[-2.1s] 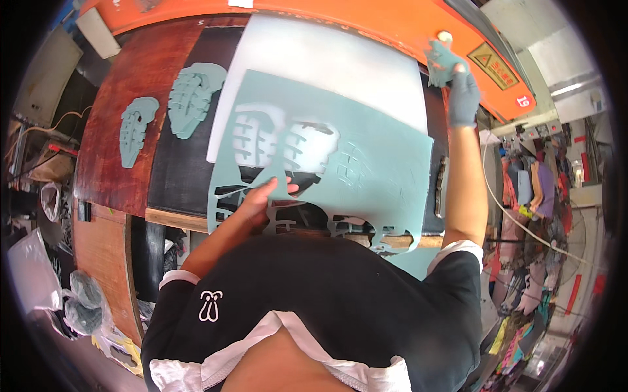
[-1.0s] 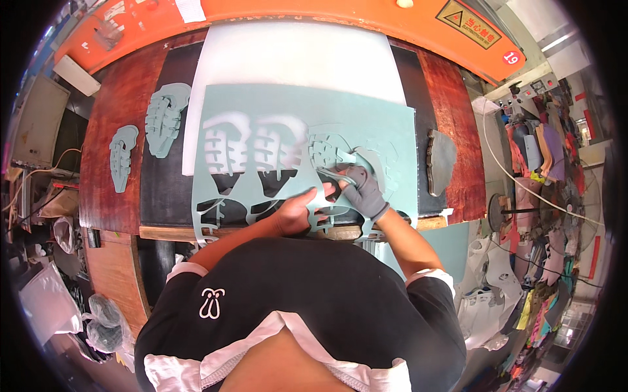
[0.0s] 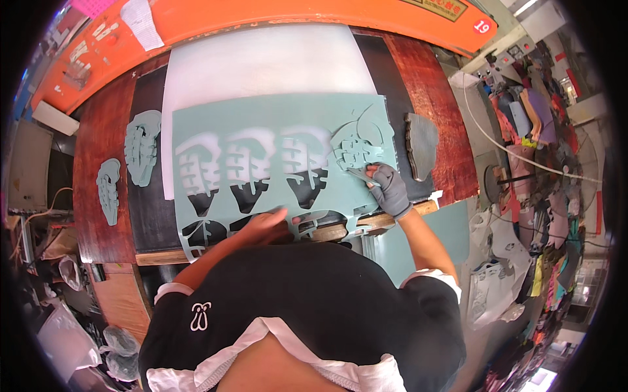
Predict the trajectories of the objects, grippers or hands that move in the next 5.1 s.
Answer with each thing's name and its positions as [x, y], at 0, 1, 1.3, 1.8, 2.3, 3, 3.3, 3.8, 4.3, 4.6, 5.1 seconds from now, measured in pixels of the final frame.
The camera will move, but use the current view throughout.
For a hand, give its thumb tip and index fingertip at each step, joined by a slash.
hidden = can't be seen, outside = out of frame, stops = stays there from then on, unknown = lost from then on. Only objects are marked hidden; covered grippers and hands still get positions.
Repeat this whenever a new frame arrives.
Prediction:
teal sheet with cut-out holes: [283, 169] [289, 158] [290, 165] [290, 159] stops
bunch of teal cut pieces: [355, 149] [362, 146] [385, 105] [412, 54] [359, 61] [272, 16] outside outside [239, 72] [209, 108] [88, 104]
left hand: [286, 212]/[296, 215] [352, 177]/[361, 179] [327, 150]/[330, 124] [312, 143]/[310, 122] [320, 129]/[336, 99] [247, 115]/[259, 74] [255, 77]/[206, 41] [188, 63]/[212, 45] [183, 111]/[208, 104] [181, 136]/[186, 136] [168, 200]/[162, 194]
right hand: [369, 184]/[369, 173] [377, 179]/[377, 167] [411, 90]/[406, 94] [448, 28]/[439, 31] [422, 14]/[399, 12] outside unknown

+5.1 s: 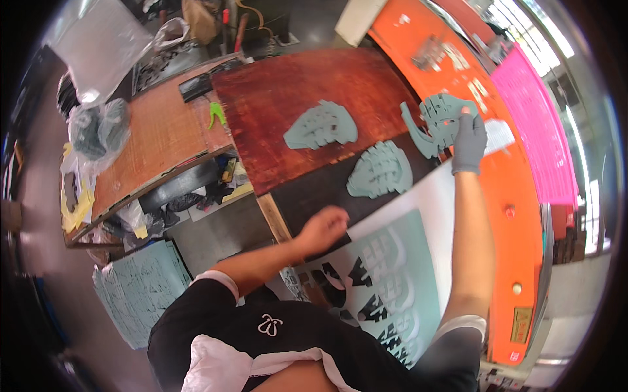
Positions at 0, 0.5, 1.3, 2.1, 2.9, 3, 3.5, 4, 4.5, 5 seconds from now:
teal sheet with cut-out holes: [378, 289] [386, 278] [399, 248] [383, 270] [310, 361] [290, 369] outside [139, 313] [202, 311] [202, 311]
bunch of teal cut pieces: [440, 120] [325, 126] [338, 119] [338, 119] hidden hidden hidden hidden hidden hidden
left hand: [345, 227]/[347, 217] [359, 256]/[365, 239] [363, 251]/[367, 236] [405, 188]/[399, 176] [380, 383]/[376, 378] outside outside [217, 363]/[207, 365] [235, 359]/[236, 361] [325, 338]/[330, 336]
right hand: [465, 111]/[456, 116] [311, 134]/[318, 126] [407, 219]/[422, 210] [414, 344]/[417, 346] outside outside unknown

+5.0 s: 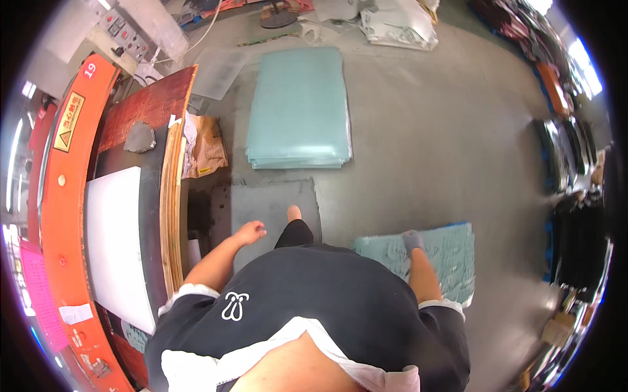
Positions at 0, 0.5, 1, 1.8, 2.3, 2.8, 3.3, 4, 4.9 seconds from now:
plain teal sheet: [298, 106] [298, 106] [298, 106] [298, 106] [299, 110] [295, 107] [278, 74] [195, 180] [127, 142]
left hand: [267, 233]/[263, 225] [233, 132]/[229, 122] [305, 109]/[302, 106] [350, 138]/[345, 146] [367, 93]/[370, 102] [369, 101]/[371, 109] [373, 89]/[366, 101] [353, 155]/[350, 158] [187, 267]/[181, 274]
right hand: [404, 236]/[404, 238] [360, 158]/[367, 159] [380, 81]/[382, 82] [345, 57]/[348, 57] [331, 64]/[334, 61] [325, 59]/[330, 60] [308, 60]/[312, 61] outside/[210, 0] unknown

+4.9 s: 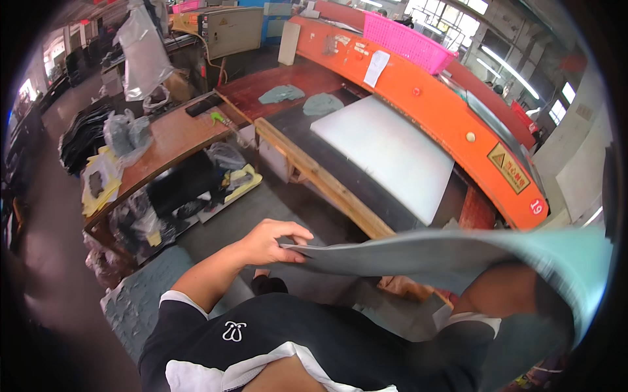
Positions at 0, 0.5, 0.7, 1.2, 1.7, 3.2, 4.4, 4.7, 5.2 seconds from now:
plain teal sheet: [451, 255] [371, 173] [354, 166] [365, 168] [371, 166] [379, 166] stops
left hand: [301, 257]/[302, 244] [295, 146]/[297, 155] [282, 145]/[284, 153] [265, 148]/[268, 154] [304, 120]/[306, 126] [327, 131]/[323, 123] [321, 139]/[323, 125] [336, 149]/[340, 138] [331, 144]/[336, 135]

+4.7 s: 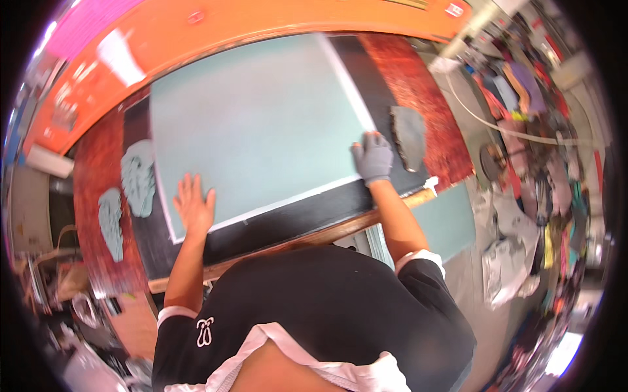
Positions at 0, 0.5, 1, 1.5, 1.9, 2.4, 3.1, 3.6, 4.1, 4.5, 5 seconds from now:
grey cutting die: [408, 137] [408, 137] [404, 131] [413, 123] [271, 145] [198, 162] [214, 172] [220, 175] [212, 175] stops
sliding press table with white cutting board: [260, 142] [260, 142] [260, 142] [260, 142] [260, 142] [260, 142] [260, 142] [260, 142] [260, 142] [252, 153] [258, 172]
left hand: [211, 193]/[195, 176] [200, 193]/[188, 179] [203, 194]/[190, 180] [216, 190]/[201, 178] [204, 201]/[198, 191] [189, 224]/[184, 214] [169, 162]/[171, 149] [169, 163]/[173, 149] [160, 202]/[153, 185] [179, 257]/[178, 253] [195, 240]/[193, 244]
right hand: [356, 146]/[368, 136] [426, 134]/[428, 133] [390, 137]/[408, 120] [409, 114]/[409, 106] [263, 143]/[267, 118] [182, 187]/[194, 155] [218, 222]/[209, 192] [212, 228]/[207, 201] [255, 230]/[256, 215] [279, 228]/[281, 225] [354, 137]/[349, 138]

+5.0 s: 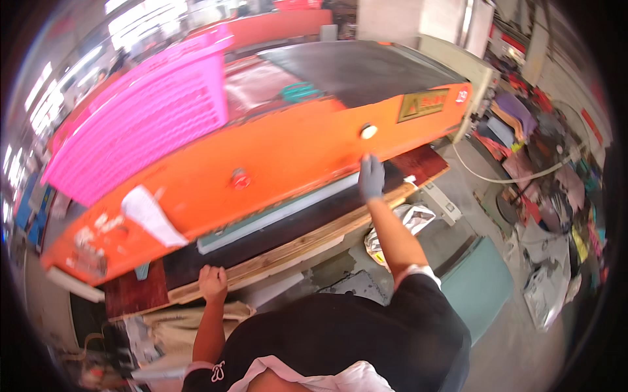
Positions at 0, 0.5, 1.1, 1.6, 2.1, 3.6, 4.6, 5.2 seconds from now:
grey cutting die: [243, 224] [243, 224] [243, 224] [243, 224] [258, 272] [282, 274] hidden hidden
sliding press table with white cutting board: [285, 225] [287, 227] [278, 224] [275, 260] [280, 278] [278, 288] [321, 299] [314, 300]
left hand: [221, 269]/[218, 274] [209, 267]/[205, 271] [218, 266]/[213, 271] [252, 330]/[247, 332] [256, 348]/[250, 337] [258, 369]/[256, 370] [256, 341]/[254, 347] [254, 340]/[252, 346]
right hand: [357, 157]/[354, 163] [309, 222]/[316, 223] [314, 225]/[320, 226] [254, 266]/[259, 240] [234, 301]/[242, 270] [332, 308]/[336, 298] [412, 228]/[407, 229] [359, 296]/[361, 289]

